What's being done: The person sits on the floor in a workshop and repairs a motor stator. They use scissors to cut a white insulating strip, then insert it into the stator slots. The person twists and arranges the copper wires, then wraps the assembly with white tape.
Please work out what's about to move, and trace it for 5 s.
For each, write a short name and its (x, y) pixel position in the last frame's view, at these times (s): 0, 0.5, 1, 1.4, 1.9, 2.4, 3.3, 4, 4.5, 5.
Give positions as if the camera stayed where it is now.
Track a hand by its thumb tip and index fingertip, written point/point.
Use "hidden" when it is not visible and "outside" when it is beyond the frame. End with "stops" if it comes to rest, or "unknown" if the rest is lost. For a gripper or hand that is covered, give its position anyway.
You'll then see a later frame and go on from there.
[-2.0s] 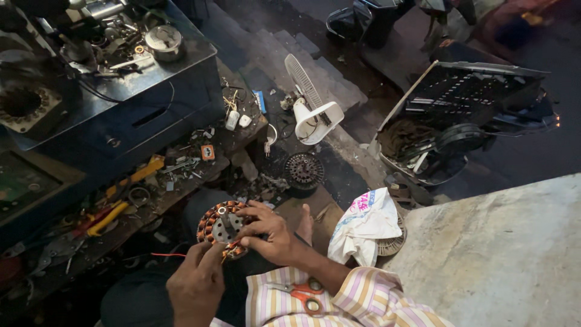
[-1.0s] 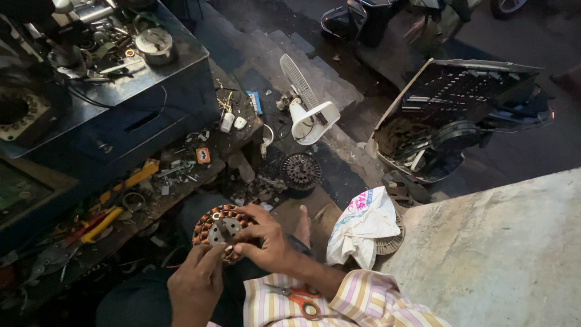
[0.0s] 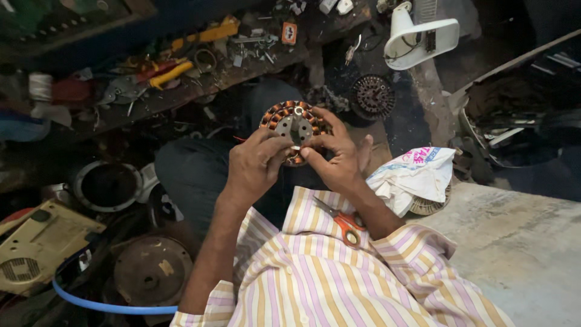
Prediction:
left hand: (285, 148)/(288, 141) (282, 149)/(287, 142) (284, 149)/(293, 139) (289, 148)/(298, 141) (296, 152)/(296, 147) (300, 151)/(303, 144) (287, 152)/(290, 142) (270, 147)/(277, 141) (266, 147)/(273, 139) (265, 148)/(271, 141)
right hand: (305, 153)/(304, 146) (304, 154)/(303, 148) (308, 154)/(306, 147) (309, 153)/(309, 144) (306, 156)/(306, 146) (307, 156)/(309, 145) (307, 158)/(308, 144) (284, 158)/(284, 150) stops

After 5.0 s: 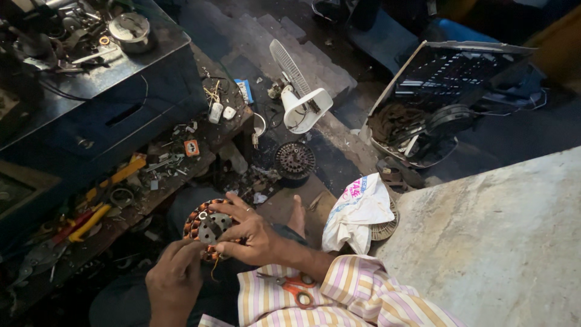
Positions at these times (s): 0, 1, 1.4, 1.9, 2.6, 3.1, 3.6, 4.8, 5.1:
yellow lead wire: (214, 267) hidden hidden hidden (220, 255) (217, 262) hidden (206, 255) (172, 249)
left hand: (197, 249)/(200, 242) (193, 280)/(192, 255) (203, 279)/(202, 254) (214, 277)/(212, 263) (216, 280)/(216, 269) (218, 272)/(218, 266) (226, 273)/(222, 273) (193, 267)/(187, 260) (191, 251)/(182, 241)
right hand: (222, 251)/(218, 244) (213, 290)/(205, 270) (216, 278)/(209, 272) (227, 269)/(222, 265) (227, 272)/(222, 269) (226, 274)/(224, 268) (234, 265)/(234, 261) (245, 245)/(241, 237) (224, 257)/(224, 244)

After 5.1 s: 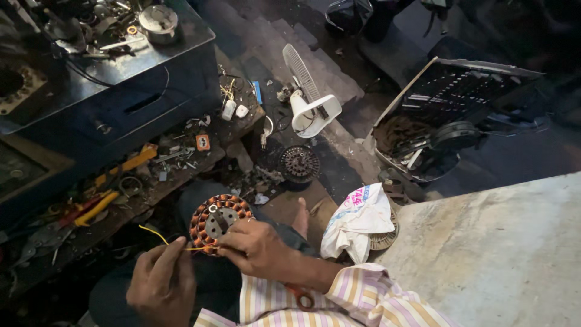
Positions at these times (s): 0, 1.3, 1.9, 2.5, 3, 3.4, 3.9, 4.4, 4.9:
copper-wound motor stator: (221, 223) (212, 225) (216, 216) (215, 227) (212, 225) (211, 225) (210, 229) (209, 230) (218, 222)
yellow lead wire: (168, 243) (219, 205) stops
left hand: (187, 247)/(179, 236) (202, 273)/(196, 274) (200, 269)/(188, 263) (217, 247)/(220, 234) (214, 250)/(213, 237) (209, 254)/(210, 241) (205, 259)/(206, 244) (197, 260)/(197, 248) (199, 251)/(201, 240)
right hand: (220, 254)/(221, 241) (240, 233)/(243, 225) (221, 238)/(232, 231) (233, 249)/(230, 241) (227, 246)/(230, 242) (223, 255)/(226, 242) (223, 256)/(219, 246) (224, 256)/(224, 248) (238, 237)/(236, 227)

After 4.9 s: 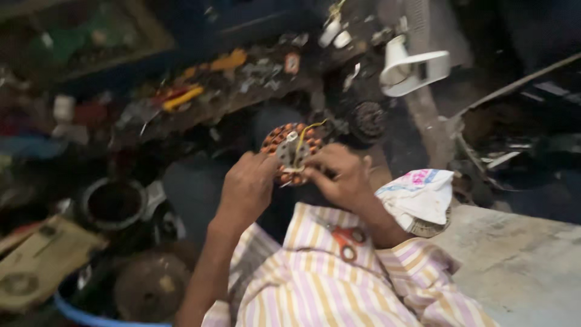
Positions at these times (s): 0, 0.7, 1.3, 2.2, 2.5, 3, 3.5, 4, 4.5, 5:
yellow lead wire: (303, 134) (303, 134) (295, 115) (242, 150) (242, 149) (250, 141) (249, 162) (276, 193) hidden hidden
left hand: (270, 172)/(276, 162) (279, 163)/(277, 158) (288, 163)/(286, 158) (270, 169)/(269, 164) (270, 167)/(269, 161) (258, 158)/(259, 154) (224, 155)/(229, 148) (281, 166)/(279, 162) (301, 167)/(300, 160) (304, 165)/(300, 160)
right hand: (307, 174)/(309, 164) (300, 176)/(302, 165) (298, 175)/(302, 169) (301, 185)/(292, 177) (301, 184)/(291, 177) (292, 180)/(292, 171) (294, 176)/(295, 170) (316, 158)/(313, 133) (330, 144)/(324, 134) (330, 145)/(323, 137)

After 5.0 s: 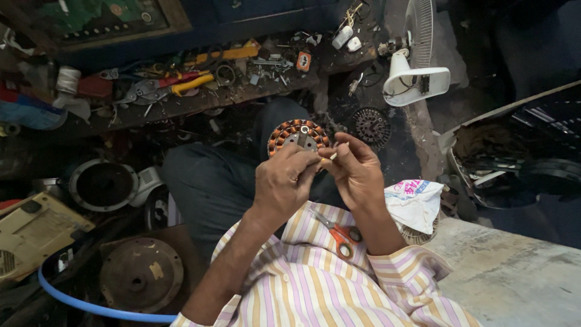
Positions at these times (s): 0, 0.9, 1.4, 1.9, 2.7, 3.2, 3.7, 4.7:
yellow lead wire: hidden (309, 165) (311, 165) (321, 154) (317, 164) (319, 153) (310, 122) (253, 141)
white insulating sleeve: (339, 152) (329, 157) (325, 159) (333, 153) (320, 164) (316, 154) (296, 146) (281, 158)
left hand: (321, 162)/(317, 157) (318, 162)/(316, 156) (321, 166)/(316, 155) (313, 162)/(310, 153) (311, 164)/(313, 155) (312, 162)/(310, 145) (290, 159)/(287, 153) (284, 163)/(284, 156)
right hand: (344, 146)/(338, 137) (336, 156)/(337, 149) (335, 161)/(333, 153) (340, 156)/(339, 149) (328, 166)/(328, 157) (333, 155)/(334, 143) (326, 141)/(333, 108) (306, 173)/(304, 162)

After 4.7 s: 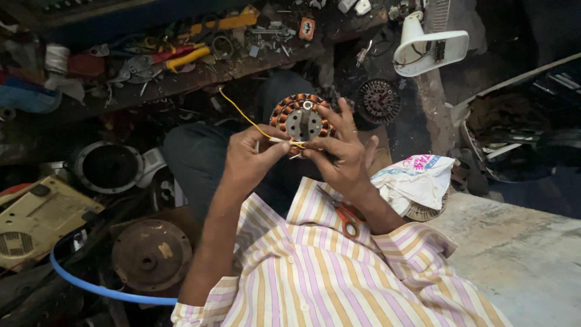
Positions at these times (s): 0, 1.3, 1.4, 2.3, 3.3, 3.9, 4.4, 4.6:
yellow lead wire: (252, 124) (250, 121) (247, 118) (241, 121) (247, 138) (257, 108) stops
white insulating sleeve: (281, 141) (295, 145) (295, 145) (296, 145) hidden (297, 143) stops
left hand: (285, 145)/(285, 138) (288, 147)/(288, 140) (287, 148)/(288, 140) (291, 148)/(292, 142) (292, 143)/(290, 135) (224, 139)/(232, 134) (292, 175)/(294, 147) (295, 176)/(295, 148)
right hand: (308, 156)/(306, 145) (305, 155)/(302, 146) (304, 155)/(301, 146) (307, 152)/(306, 144) (295, 151)/(292, 139) (329, 141)/(328, 129) (305, 175)/(294, 165) (313, 167)/(301, 159)

